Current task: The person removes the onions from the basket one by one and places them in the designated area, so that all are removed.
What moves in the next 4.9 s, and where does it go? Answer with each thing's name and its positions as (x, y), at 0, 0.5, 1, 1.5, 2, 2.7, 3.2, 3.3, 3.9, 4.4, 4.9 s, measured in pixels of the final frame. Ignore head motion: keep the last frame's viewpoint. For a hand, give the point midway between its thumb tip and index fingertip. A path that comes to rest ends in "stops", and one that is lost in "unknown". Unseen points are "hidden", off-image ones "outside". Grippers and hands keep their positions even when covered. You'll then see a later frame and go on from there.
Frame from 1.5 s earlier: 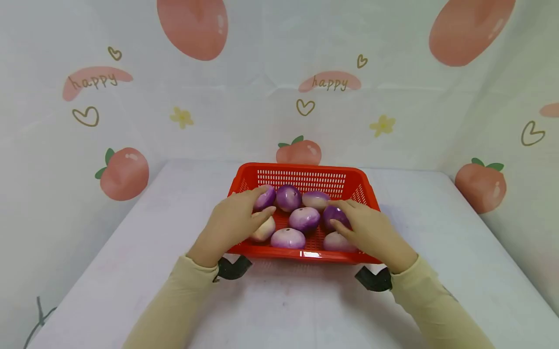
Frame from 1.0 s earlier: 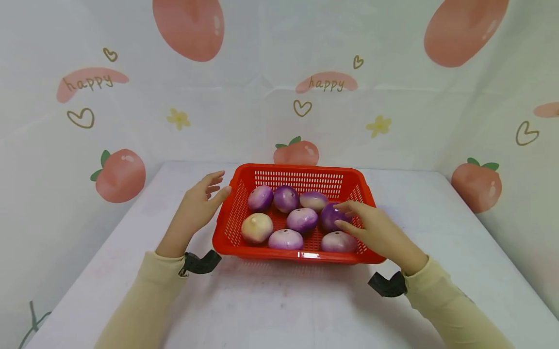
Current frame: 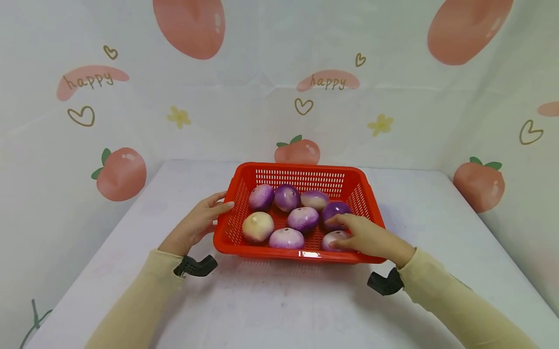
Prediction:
purple and white onion: (336, 242) (329, 241) (326, 242) (325, 241) (329, 229) (369, 181) (391, 167) (392, 167) (391, 170) (383, 178) (381, 181)
right hand: (325, 236) (326, 240) (322, 241) (320, 242) (326, 230) (370, 181) (392, 164) (393, 162) (391, 169) (386, 180) (383, 183)

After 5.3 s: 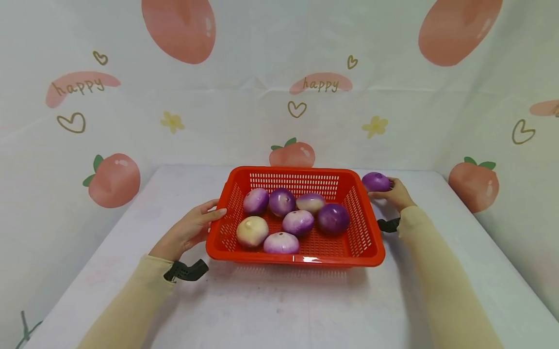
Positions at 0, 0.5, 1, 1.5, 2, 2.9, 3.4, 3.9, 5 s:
purple and white onion: (281, 244) (281, 244) (281, 244) (281, 244) (281, 244) (280, 244) (280, 242) (290, 218) (425, 142)

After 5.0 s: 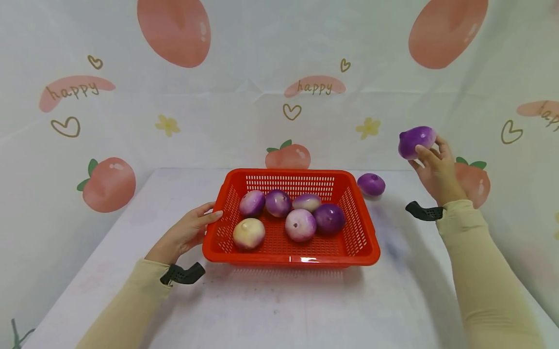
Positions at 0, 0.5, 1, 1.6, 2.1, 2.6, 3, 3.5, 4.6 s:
purple and white onion: (418, 142) (416, 164) (408, 179) (401, 185) stops
right hand: (422, 140) (422, 164) (409, 178) (405, 186) stops

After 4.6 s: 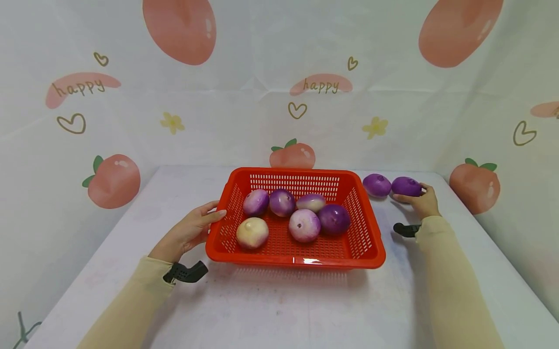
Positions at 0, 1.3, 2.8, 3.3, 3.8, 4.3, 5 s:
purple and white onion: (304, 226) (304, 226) (304, 226) (304, 226) (297, 233) (294, 235) (345, 151)
right hand: (410, 189) (413, 188) (305, 184) (297, 210) (291, 230) (287, 237) (343, 152)

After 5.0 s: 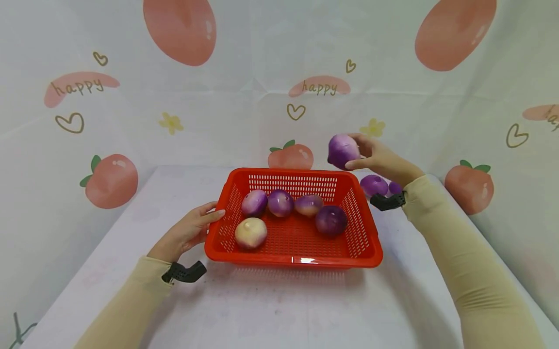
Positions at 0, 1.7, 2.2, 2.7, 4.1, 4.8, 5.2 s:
purple and white onion: (343, 152) (444, 181) (440, 190) (436, 194) stops
right hand: (341, 153) (444, 179) (441, 191) (441, 195) (441, 197) (451, 187) (454, 149)

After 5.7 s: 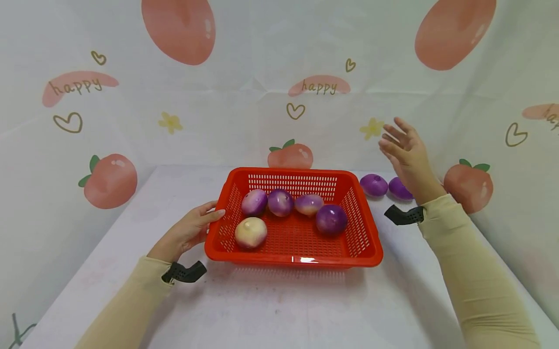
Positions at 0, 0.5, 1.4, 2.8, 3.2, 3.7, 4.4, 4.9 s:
dark purple onion: (331, 220) (331, 220) (320, 227) (304, 230) (303, 208) (330, 169) (388, 165) (406, 182)
right hand: (387, 128) (330, 166) (313, 205) (299, 229) (300, 208) (332, 171) (387, 158) (404, 180)

